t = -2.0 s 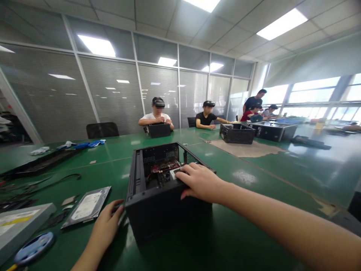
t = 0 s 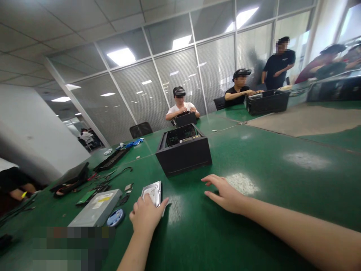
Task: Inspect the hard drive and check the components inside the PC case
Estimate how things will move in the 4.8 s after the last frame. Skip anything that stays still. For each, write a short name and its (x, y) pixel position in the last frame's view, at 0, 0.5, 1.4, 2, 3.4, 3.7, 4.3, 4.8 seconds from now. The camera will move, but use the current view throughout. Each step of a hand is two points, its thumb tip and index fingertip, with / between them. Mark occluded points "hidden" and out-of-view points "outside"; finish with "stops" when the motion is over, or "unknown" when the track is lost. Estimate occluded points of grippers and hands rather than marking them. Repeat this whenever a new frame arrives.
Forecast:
silver and black hard drive: (151, 196) (158, 198) (198, 215) (196, 213) (186, 200) (190, 202) stops
left hand: (164, 196)/(148, 196) (165, 203)/(153, 195) (184, 236)/(193, 204) (189, 230)/(191, 195) (183, 217)/(180, 191) (185, 215)/(186, 192) (186, 216)/(187, 190) (188, 218)/(188, 191)
right hand: (208, 193)/(202, 183) (209, 194)/(203, 184) (215, 226)/(193, 192) (213, 229)/(192, 194) (202, 204)/(198, 197) (201, 206)/(199, 201) (202, 207)/(200, 202) (202, 207)/(201, 203)

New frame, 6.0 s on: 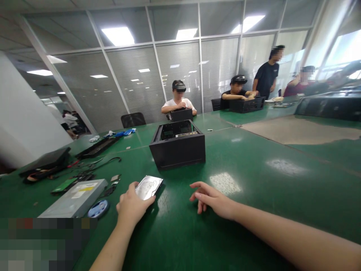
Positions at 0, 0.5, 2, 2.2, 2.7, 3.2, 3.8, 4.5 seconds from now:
silver and black hard drive: (147, 190) (150, 194) (153, 188) (148, 188) (149, 190) (155, 192) stops
left hand: (151, 194)/(138, 184) (155, 199)/(141, 183) (160, 192)/(147, 185) (143, 184)/(150, 180) (136, 189)/(157, 179) (144, 193)/(160, 181) (148, 194)/(161, 181) (156, 194)/(155, 179)

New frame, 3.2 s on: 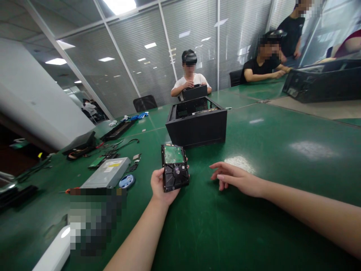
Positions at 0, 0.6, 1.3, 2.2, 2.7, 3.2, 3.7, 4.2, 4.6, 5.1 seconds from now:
silver and black hard drive: (175, 167) (176, 170) (176, 168) (175, 167) (165, 166) (158, 168) (157, 171) (153, 175) stops
left hand: (164, 168)/(179, 158) (168, 169)/(179, 158) (176, 169)/(173, 155) (177, 169)/(174, 155) (167, 164)/(163, 153) (167, 171)/(147, 159) (166, 171)/(157, 163) (165, 171)/(164, 166) stops
right hand: (218, 177)/(211, 169) (218, 177)/(211, 170) (219, 177)/(212, 171) (218, 177)/(211, 171) (219, 175)/(212, 170) (218, 182)/(213, 179) (218, 183)/(213, 181) (217, 183)/(212, 180) (217, 183)/(212, 180) (214, 182)/(209, 177)

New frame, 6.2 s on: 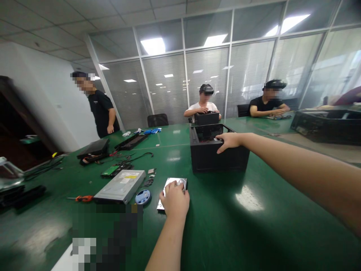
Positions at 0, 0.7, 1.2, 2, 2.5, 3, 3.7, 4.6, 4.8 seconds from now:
black open PC case: (219, 149) (257, 197) (306, 236) stops
red graphics card: hidden (237, 163) (237, 163) (234, 175) (234, 170) (236, 164) (238, 168) (234, 162) (233, 163)
left hand: (185, 191)/(185, 187) (186, 186)/(185, 185) (190, 185)/(190, 183) (189, 188)/(193, 186) (190, 187)/(193, 186) (192, 186)/(194, 186) (194, 189)/(195, 186) unknown
right hand: (218, 153)/(215, 137) (288, 230)/(252, 176) (274, 189)/(249, 170) (246, 186)/(230, 173) (241, 173)/(230, 172) (233, 158)/(220, 158) (236, 162)/(223, 163) (237, 159)/(227, 158) (236, 160)/(227, 159)

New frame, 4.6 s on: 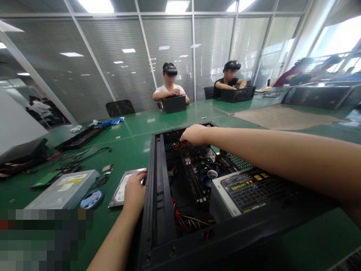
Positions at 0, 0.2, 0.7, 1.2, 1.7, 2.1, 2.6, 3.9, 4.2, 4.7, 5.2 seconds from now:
black open PC case: (225, 199) (225, 199) (225, 199) (225, 199) (225, 199) (219, 203) (193, 165) (173, 136) (172, 132) (174, 131) (174, 131)
silver and black hard drive: (128, 188) (128, 188) (128, 188) (128, 188) (128, 188) (128, 188) (128, 188) (128, 188) (128, 188) (131, 184) (148, 173)
red graphics card: (187, 146) (187, 147) (189, 151) (191, 151) (184, 158) (184, 158) (184, 158) hidden hidden hidden hidden
right hand: (190, 143)/(182, 143) (190, 144)/(183, 144) (191, 149)/(188, 148) (195, 153)/(190, 148) (195, 175)/(186, 157) outside/(220, 197) (199, 182)/(190, 146) (175, 143)/(172, 125) (173, 138)/(171, 122) (201, 176)/(208, 178) (197, 170)/(209, 179)

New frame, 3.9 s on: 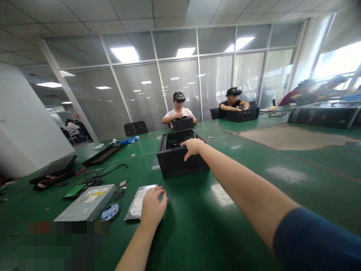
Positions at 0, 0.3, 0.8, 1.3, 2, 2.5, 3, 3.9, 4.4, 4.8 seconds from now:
silver and black hard drive: (141, 203) (141, 203) (145, 198) (161, 189) (166, 184) (166, 190) (174, 194) (181, 196) (185, 197) (185, 197)
left hand: (165, 193)/(167, 193) (163, 195)/(164, 191) (158, 198)/(140, 191) (166, 199)/(158, 184) (171, 197)/(159, 176) (168, 193)/(166, 181) (162, 193)/(177, 185) (180, 203)/(181, 192) (186, 207)/(187, 194) (186, 207)/(188, 194)
right hand: (185, 161)/(182, 145) (184, 156)/(182, 143) (209, 193)/(215, 195) (205, 188)/(216, 197) (205, 198)/(218, 203) (204, 195)/(216, 200) (205, 195)/(216, 200) (203, 206)/(213, 208) (202, 216)/(207, 214) (195, 212)/(200, 215)

